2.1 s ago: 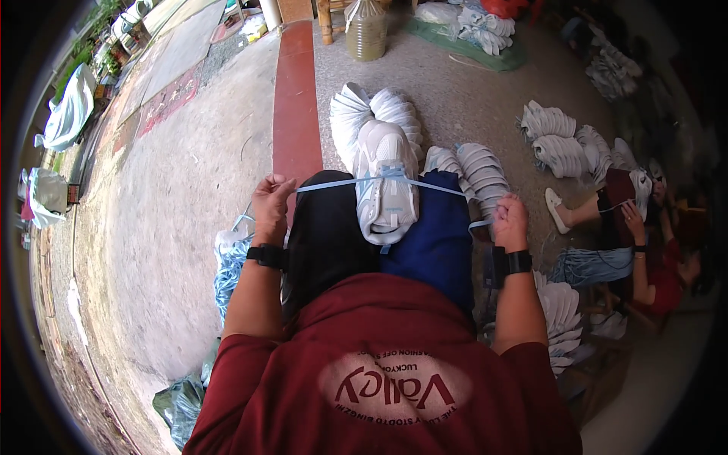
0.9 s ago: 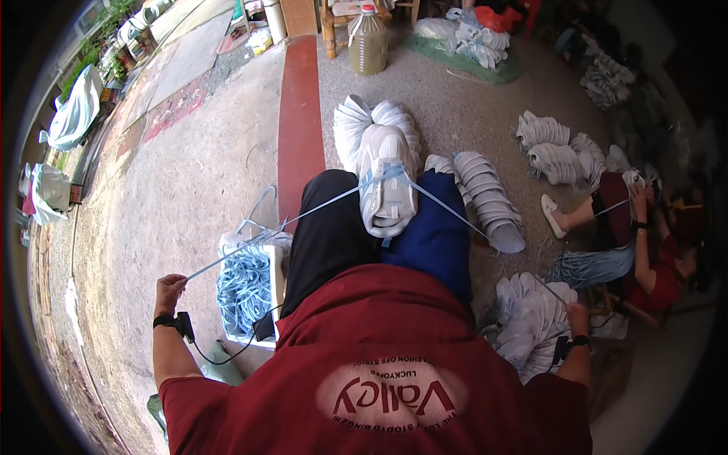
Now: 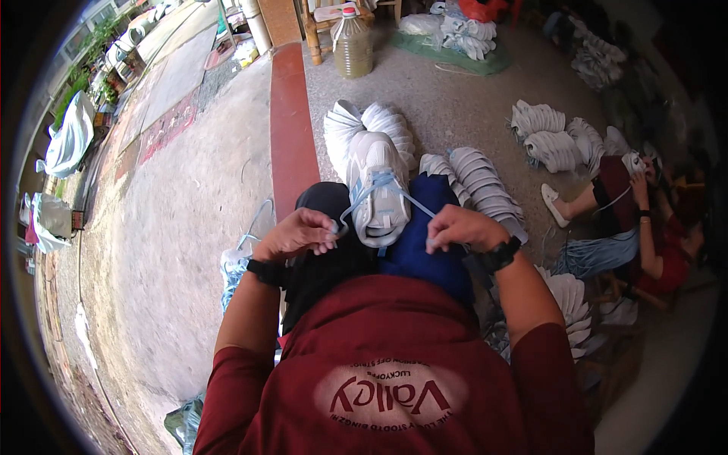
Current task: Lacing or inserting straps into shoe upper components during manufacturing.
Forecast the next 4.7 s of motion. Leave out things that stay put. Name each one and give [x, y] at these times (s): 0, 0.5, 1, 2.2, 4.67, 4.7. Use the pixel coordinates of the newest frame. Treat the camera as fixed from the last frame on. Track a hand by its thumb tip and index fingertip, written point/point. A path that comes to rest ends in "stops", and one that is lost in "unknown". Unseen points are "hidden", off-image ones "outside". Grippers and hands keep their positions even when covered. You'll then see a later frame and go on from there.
light blue shoelace: [381, 181] [379, 178] [376, 181] [360, 179] [385, 179] [386, 179]
left hand: [334, 234]/[332, 236] [357, 187]/[355, 190] [354, 189]/[352, 193] [368, 200]/[364, 201] [365, 181]/[362, 177] [365, 180]/[364, 176]
right hand: [433, 243]/[438, 245] [405, 178]/[406, 183] [394, 183]/[403, 183] [376, 192]/[376, 193] [412, 177]/[408, 174] [412, 176]/[408, 173]

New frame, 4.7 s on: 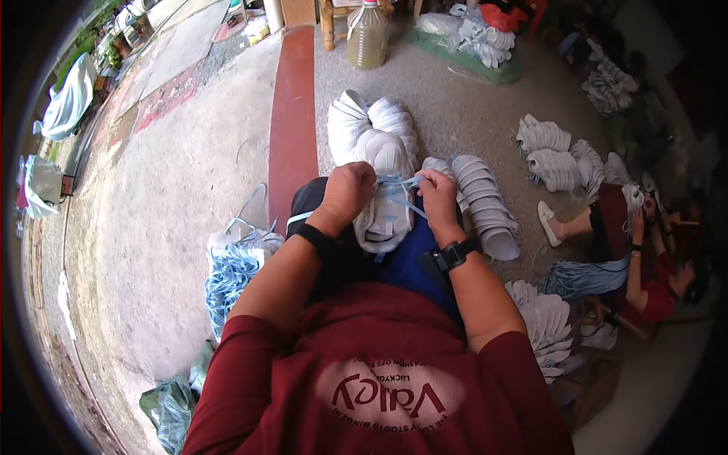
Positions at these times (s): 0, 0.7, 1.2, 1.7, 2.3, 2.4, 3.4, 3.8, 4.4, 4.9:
left hand: [371, 181]/[369, 177] [368, 178]/[367, 177] [354, 192]/[347, 187] [374, 215]/[372, 188] [370, 198]/[367, 186] [370, 198]/[367, 185] [338, 191]/[338, 190] [227, 257]/[228, 259] [213, 322]/[212, 325] [251, 256]/[251, 261]
right hand: [419, 182]/[415, 178] [411, 193]/[412, 203] [436, 195]/[436, 192] [414, 218]/[420, 191] [403, 213]/[397, 187] [403, 213]/[396, 187] [438, 206]/[434, 202] [520, 270]/[517, 272] [522, 347]/[521, 351] [461, 261]/[463, 266]

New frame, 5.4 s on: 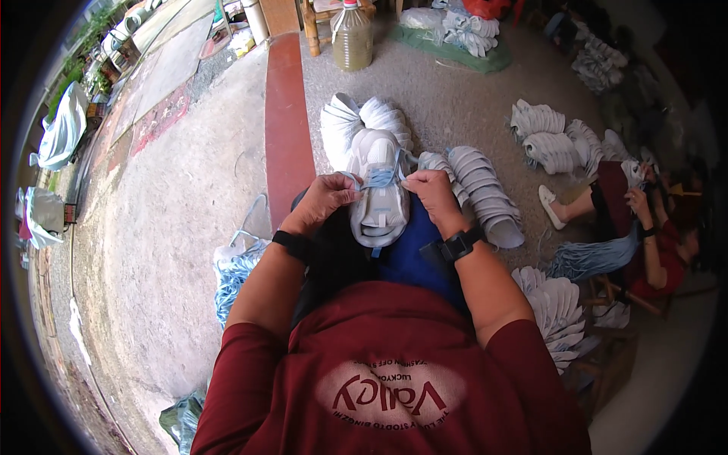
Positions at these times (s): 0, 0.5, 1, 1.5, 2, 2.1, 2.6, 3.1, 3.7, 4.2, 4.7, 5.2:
light blue shoelace: [380, 177] [378, 179] [377, 178] [382, 177] [383, 177] [384, 177] [360, 176] [380, 177] [382, 176] [390, 174] [384, 182] [385, 179]
left hand: [358, 196]/[355, 196] [355, 197]/[350, 197] [356, 196]/[352, 197] [360, 185]/[357, 187] [365, 183]/[361, 181] [367, 185]/[362, 183] [371, 192]/[363, 193] [369, 196]/[369, 186] [364, 201]/[363, 198] stops
right hand: [406, 183]/[405, 183] [404, 181]/[408, 184] [400, 181]/[405, 184] [396, 194]/[401, 192] [404, 190]/[407, 191] [401, 190]/[403, 189] [378, 191]/[379, 191] [415, 208]/[416, 211] [383, 203]/[384, 201] [392, 209]/[387, 208] [429, 207]/[426, 196] [430, 208]/[428, 205]

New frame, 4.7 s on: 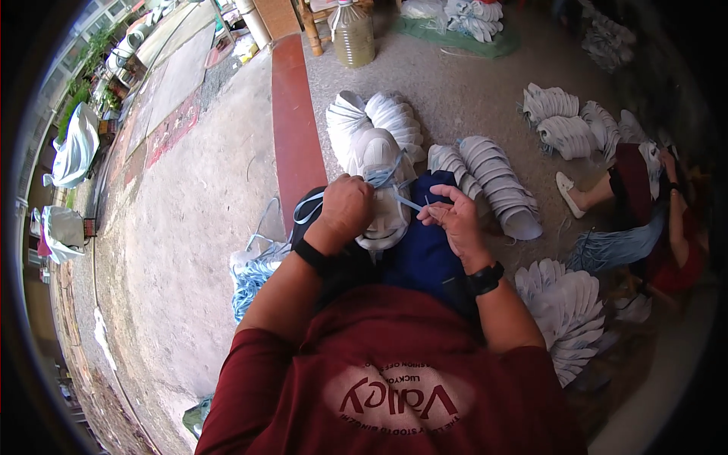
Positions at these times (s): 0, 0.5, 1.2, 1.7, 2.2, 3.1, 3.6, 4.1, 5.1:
light blue shoelace: [383, 182] [384, 179] [387, 178] [398, 187] [376, 181] stops
left hand: [364, 200]/[363, 201] [368, 199]/[366, 201] [378, 192]/[378, 190] [387, 187]/[387, 183] [412, 256]/[412, 250] [396, 271]/[394, 269] [390, 263]/[390, 262] [373, 192]/[373, 192] [355, 175]/[357, 179]
right hand: [431, 206]/[428, 194] [433, 207]/[430, 204] [438, 206]/[436, 204] [434, 203]/[432, 200] [405, 196]/[406, 198] [402, 193]/[402, 194] [403, 192]/[401, 188] [397, 191]/[396, 189] [375, 230]/[371, 222]

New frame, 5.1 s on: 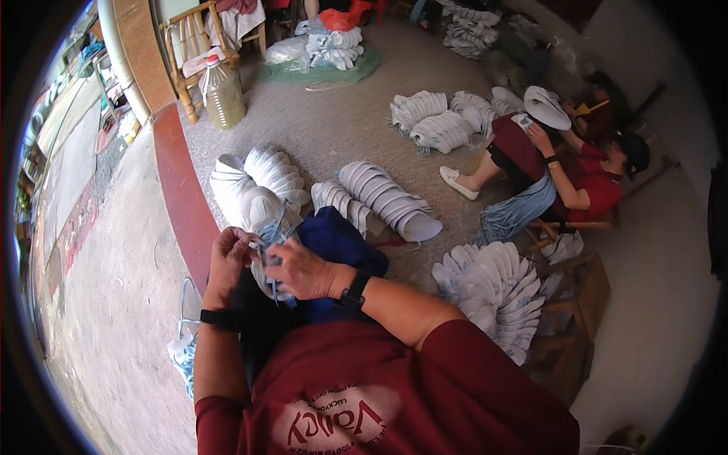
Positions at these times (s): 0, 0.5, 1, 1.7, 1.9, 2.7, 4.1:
left hand: [248, 236]/[251, 239] [218, 240]/[221, 247] [162, 341]/[159, 337] [259, 237]/[262, 240] [259, 236]/[262, 251] [218, 258]/[211, 260] [264, 231]/[260, 228]
right hand: [282, 281]/[276, 274] [283, 257]/[287, 260] [428, 229]/[428, 226] [287, 231]/[293, 233] [283, 222]/[294, 232] [352, 215]/[354, 209] [287, 230]/[288, 230]

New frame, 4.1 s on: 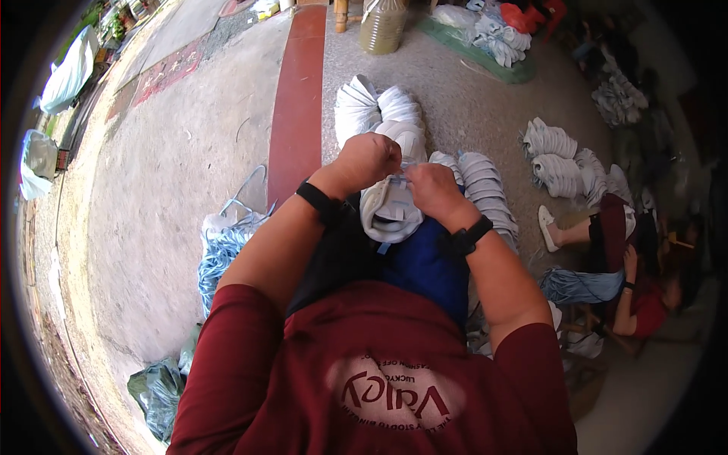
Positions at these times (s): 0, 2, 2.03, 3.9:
left hand: [393, 169]/[390, 164] [397, 185]/[394, 182] [395, 185]/[392, 181] [387, 177]/[382, 173]

